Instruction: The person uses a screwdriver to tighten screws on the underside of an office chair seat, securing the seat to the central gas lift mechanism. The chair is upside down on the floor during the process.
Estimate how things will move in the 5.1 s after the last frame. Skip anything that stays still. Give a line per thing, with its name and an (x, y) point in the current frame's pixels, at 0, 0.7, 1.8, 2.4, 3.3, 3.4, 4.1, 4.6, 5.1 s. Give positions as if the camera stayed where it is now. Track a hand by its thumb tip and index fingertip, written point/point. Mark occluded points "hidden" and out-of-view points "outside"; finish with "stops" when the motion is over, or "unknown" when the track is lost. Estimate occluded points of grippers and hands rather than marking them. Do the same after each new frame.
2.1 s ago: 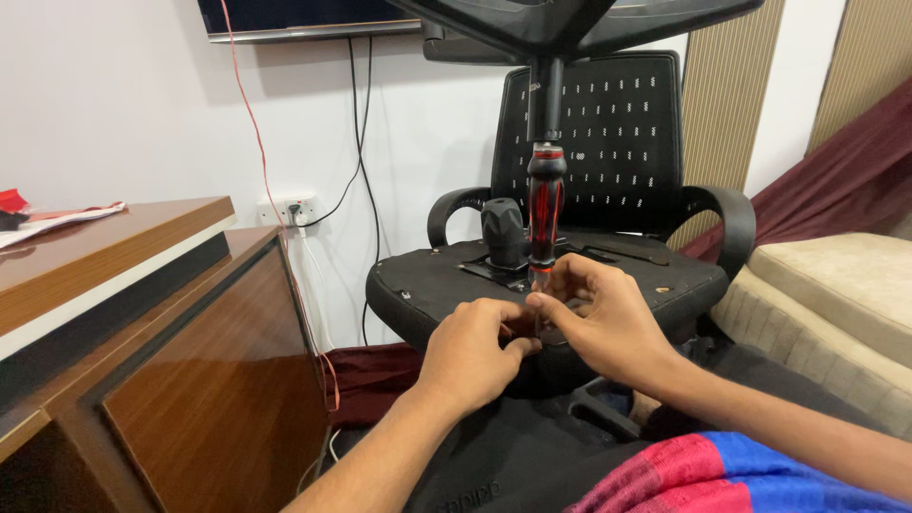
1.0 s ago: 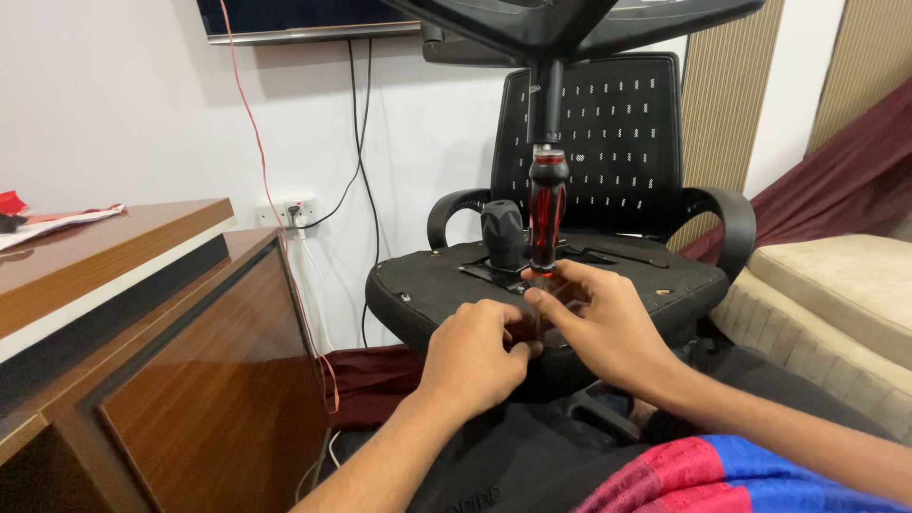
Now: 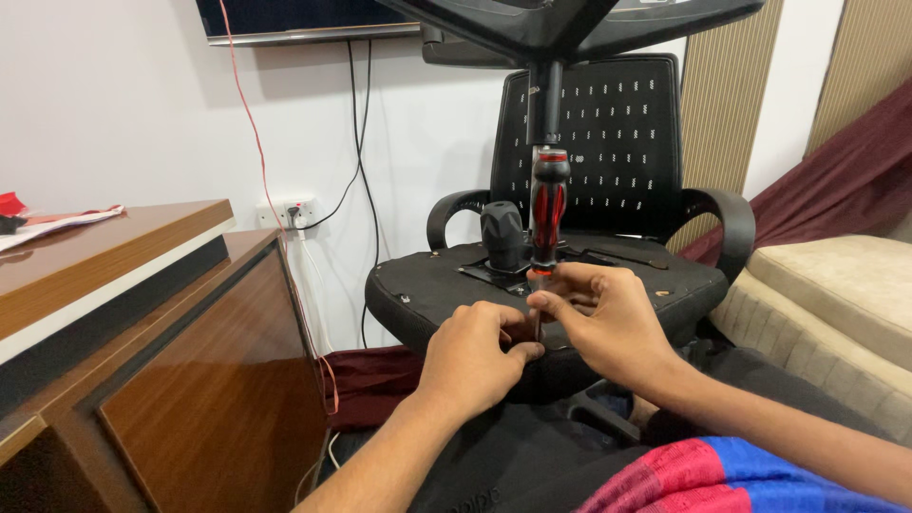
right hand: (539, 299)/(534, 288) (532, 300)/(534, 291) (540, 296)/(533, 291) (531, 304)/(547, 302) (535, 302)/(534, 298) (534, 302)/(533, 298) (531, 307)/(541, 309) (534, 303)/(546, 312) (537, 307)/(535, 306)

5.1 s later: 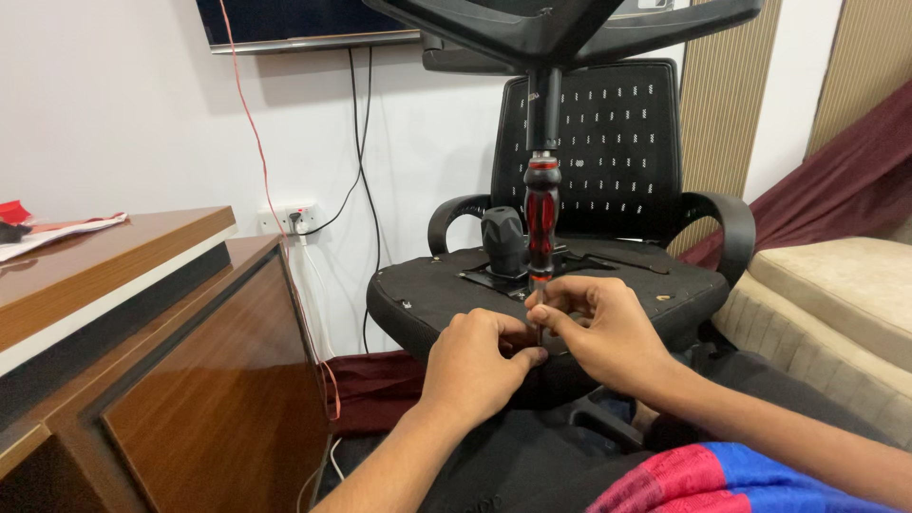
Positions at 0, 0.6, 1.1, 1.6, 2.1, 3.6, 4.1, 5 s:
red and black screwdriver: (542, 239) (553, 238) (552, 238) (549, 238) (558, 238) (563, 238) (544, 240) (535, 240)

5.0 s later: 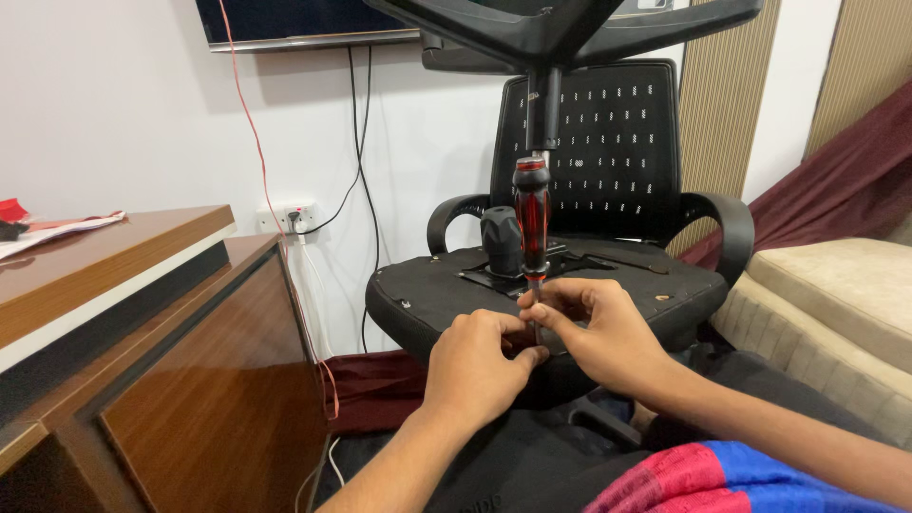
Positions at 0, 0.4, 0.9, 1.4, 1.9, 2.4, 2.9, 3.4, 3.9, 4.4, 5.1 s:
red and black screwdriver: (534, 239) (550, 238) (550, 235) (555, 234) (564, 234) (557, 234) (537, 240) (548, 237) stops
right hand: (533, 310)/(527, 306) (533, 303)/(537, 311) (535, 302)/(544, 309) (542, 301)/(534, 300) (537, 297)/(550, 317) (534, 306)/(541, 303) (530, 308)/(527, 304) (536, 306)/(527, 304) (531, 305)/(529, 313) (531, 308)/(538, 307) (537, 303)/(531, 302)

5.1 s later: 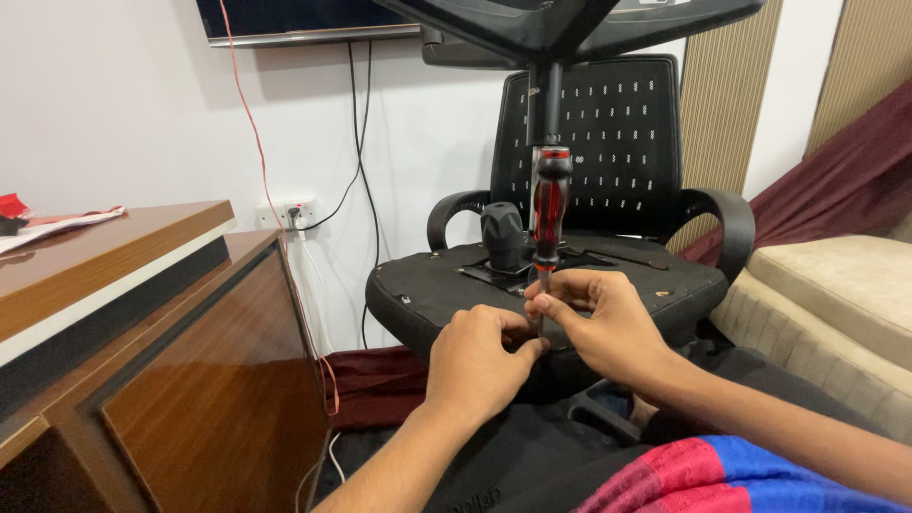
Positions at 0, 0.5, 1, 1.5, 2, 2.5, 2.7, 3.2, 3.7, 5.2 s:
right hand: (538, 300)/(532, 299) (535, 296)/(546, 314) (536, 299)/(542, 299) (538, 299)/(531, 297) (538, 292)/(529, 301) (533, 301)/(539, 295) (534, 302)/(536, 298) (535, 305)/(530, 301) stops

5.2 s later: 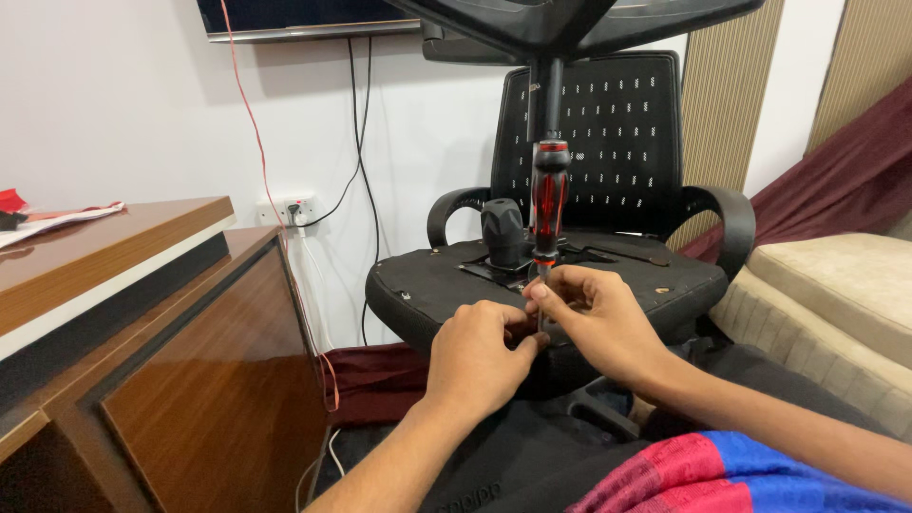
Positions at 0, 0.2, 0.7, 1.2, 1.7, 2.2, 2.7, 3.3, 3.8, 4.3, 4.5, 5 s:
red and black screwdriver: (547, 224) (555, 224) (549, 224) (537, 225) (539, 224) (538, 229) (537, 226) (548, 223) (554, 222) (554, 223) (562, 224) (587, 221)
right hand: (535, 291)/(531, 301) (534, 294)/(534, 301) (535, 297)/(537, 296) (534, 298)/(527, 296) (531, 296)/(529, 305) (530, 304)/(538, 304) (536, 301)/(533, 301) (535, 293)/(536, 306) (539, 292)/(527, 296) (542, 292)/(540, 284) (542, 290)/(534, 294) (568, 272)/(564, 287)

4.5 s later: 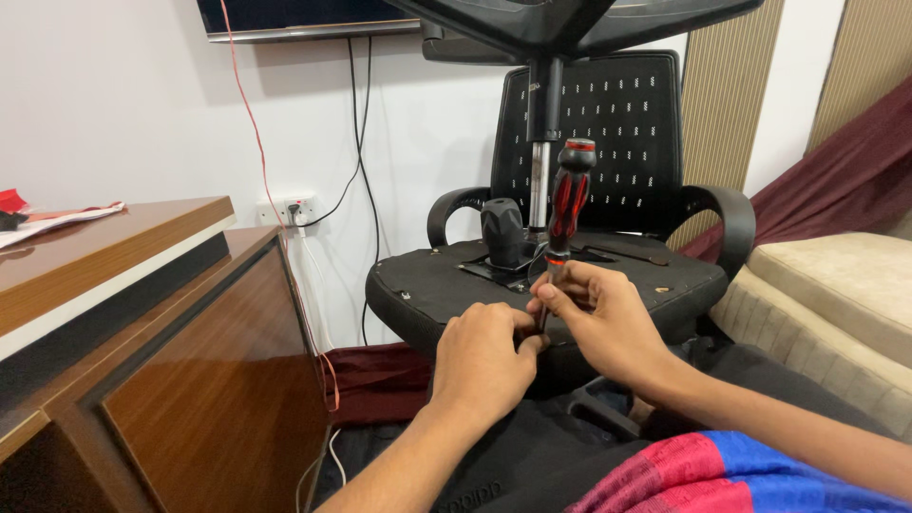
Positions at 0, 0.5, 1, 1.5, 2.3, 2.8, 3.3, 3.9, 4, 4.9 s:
red and black screwdriver: (563, 224) (588, 221) (539, 267) (545, 265) (548, 265) stops
right hand: (542, 290)/(535, 293) (568, 271)/(564, 287) (557, 294)/(556, 322) (564, 291)/(553, 319) (568, 295)/(556, 319) (569, 294)/(557, 320) (570, 293)/(558, 318) stops

